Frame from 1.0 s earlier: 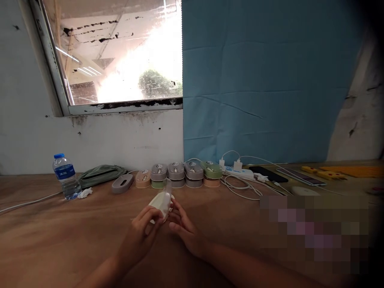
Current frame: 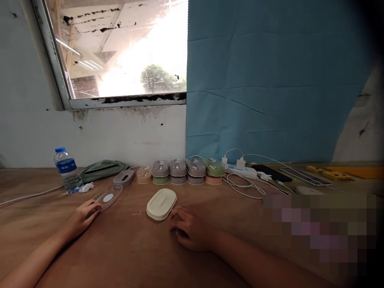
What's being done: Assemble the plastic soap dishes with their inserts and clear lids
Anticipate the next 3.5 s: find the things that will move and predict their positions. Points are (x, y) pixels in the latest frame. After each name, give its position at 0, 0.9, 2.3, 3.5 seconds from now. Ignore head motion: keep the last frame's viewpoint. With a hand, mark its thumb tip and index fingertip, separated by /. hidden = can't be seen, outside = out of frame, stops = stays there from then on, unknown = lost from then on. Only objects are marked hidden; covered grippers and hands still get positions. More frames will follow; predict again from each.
cream soap dish base: (161, 204) (166, 202) (192, 200) (194, 200)
peach slotted soap dish insert: (144, 175) (145, 174) (175, 212) (175, 212)
clear plastic lid: (145, 170) (146, 171) (176, 204) (176, 204)
left hand: (100, 210)/(104, 210) (151, 178)/(145, 170) (111, 207)/(111, 193) (100, 211)/(103, 207)
right hand: (180, 234)/(171, 232) (170, 223)/(166, 211) (203, 220)/(202, 213) (205, 218)/(204, 211)

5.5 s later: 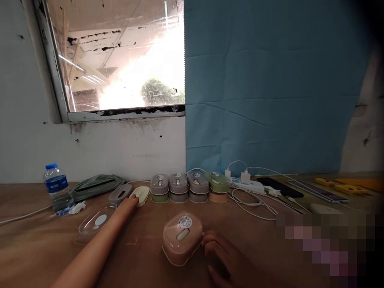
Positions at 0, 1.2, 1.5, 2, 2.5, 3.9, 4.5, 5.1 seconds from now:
clear plastic lid: (183, 228) (152, 227) (148, 226) (141, 220) (92, 220) (93, 226) stops
left hand: (136, 202)/(139, 204) (146, 221)/(148, 228) (138, 221)/(135, 221) (140, 228)/(143, 230) (95, 226)/(98, 223) (98, 230)/(102, 224) (99, 232)/(104, 229) (98, 232)/(103, 225)
right hand: (215, 265)/(206, 259) (198, 266)/(188, 233) (201, 259)/(191, 240) (202, 259)/(195, 241) stops

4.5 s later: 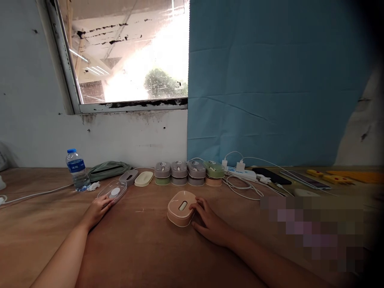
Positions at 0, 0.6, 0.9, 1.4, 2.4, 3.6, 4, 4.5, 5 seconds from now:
peach slotted soap dish insert: (182, 208) (181, 209) (180, 210) (179, 212) (158, 194) hidden (130, 172) stops
cream soap dish base: (183, 206) (183, 206) (181, 209) (179, 211) (180, 216) (182, 218) stops
left hand: (115, 202)/(117, 201) (114, 202)/(117, 199) (138, 203)/(138, 188) (177, 228)/(177, 217) (154, 198)/(157, 197) unknown
right hand: (196, 224)/(190, 209) (196, 223)/(190, 210) (193, 219)/(189, 213) (194, 218)/(190, 206) (201, 211)/(195, 212) stops

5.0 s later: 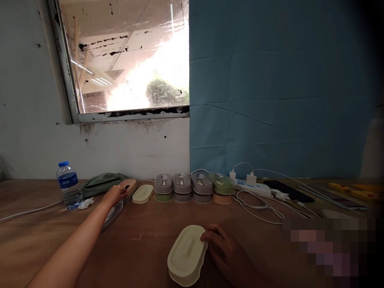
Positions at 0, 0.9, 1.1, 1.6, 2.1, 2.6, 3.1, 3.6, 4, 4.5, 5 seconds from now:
clear plastic lid: (115, 213) (115, 213) (115, 213) (107, 215) stops
cream soap dish base: (188, 254) (187, 256) (187, 258) (186, 262) (186, 265) (189, 267) (149, 228) (141, 191) stops
left hand: (128, 194)/(127, 195) (129, 195)/(129, 194) (128, 193)/(127, 187) (108, 217)/(103, 208) (109, 222)/(104, 218) outside/(197, 283) (153, 237)/(154, 235) (144, 198)/(145, 196) stops
right hand: (214, 245)/(202, 240) (214, 247)/(201, 242) (214, 247)/(201, 242) (212, 250)/(199, 245) (211, 250)/(200, 248) (212, 252)/(201, 250) (211, 254)/(199, 251) stops

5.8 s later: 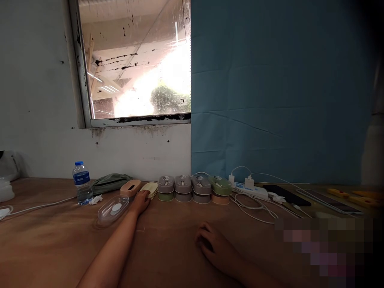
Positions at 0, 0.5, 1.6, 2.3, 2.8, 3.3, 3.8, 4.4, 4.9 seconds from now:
gray soap dish with cream base: (166, 186) (166, 186) (166, 186) (160, 194) (184, 244) (185, 251) (187, 254) stops
clear plastic lid: (166, 180) (166, 180) (166, 181) (159, 188) (183, 234) (184, 240) (185, 235) (181, 216) (185, 228)
left hand: (149, 198)/(151, 194) (151, 198)/(153, 193) (171, 189)/(159, 178) (164, 202)/(152, 191) (164, 267)/(172, 223) (166, 269)/(174, 227) (169, 249)/(171, 223) (160, 213)/(165, 217) (169, 231)/(170, 223)
right hand: (207, 245)/(197, 244) (205, 244)/(198, 245) (205, 246)/(197, 245) (206, 245)/(196, 234) (203, 257)/(195, 221) (204, 265)/(197, 229) (202, 242)/(198, 223) (202, 226)/(197, 222) (207, 222)/(207, 235)

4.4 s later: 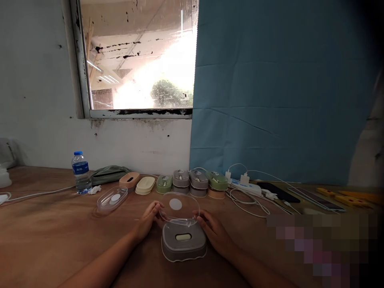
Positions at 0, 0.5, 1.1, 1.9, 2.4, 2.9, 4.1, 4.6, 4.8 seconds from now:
gray soap dish with cream base: (184, 242) (184, 242) (184, 242) (184, 242) (184, 242) (184, 242) (184, 230) stops
clear plastic lid: (179, 207) (183, 218) (175, 213) (114, 196) (115, 196) (112, 196) stops
left hand: (159, 204)/(164, 207) (167, 221)/(168, 213) (164, 220)/(169, 219) (115, 197)/(115, 196) (116, 202)/(117, 201) (135, 205)/(134, 196) (171, 241)/(174, 231) (171, 239)/(173, 230) (170, 238)/(173, 229)
right hand: (199, 216)/(194, 213) (203, 213)/(203, 225) (201, 215)/(203, 226) (199, 219)/(202, 226) (199, 220)/(202, 226) (199, 219)/(202, 226) (201, 219)/(199, 219) (198, 240)/(193, 212) (197, 243)/(193, 213)

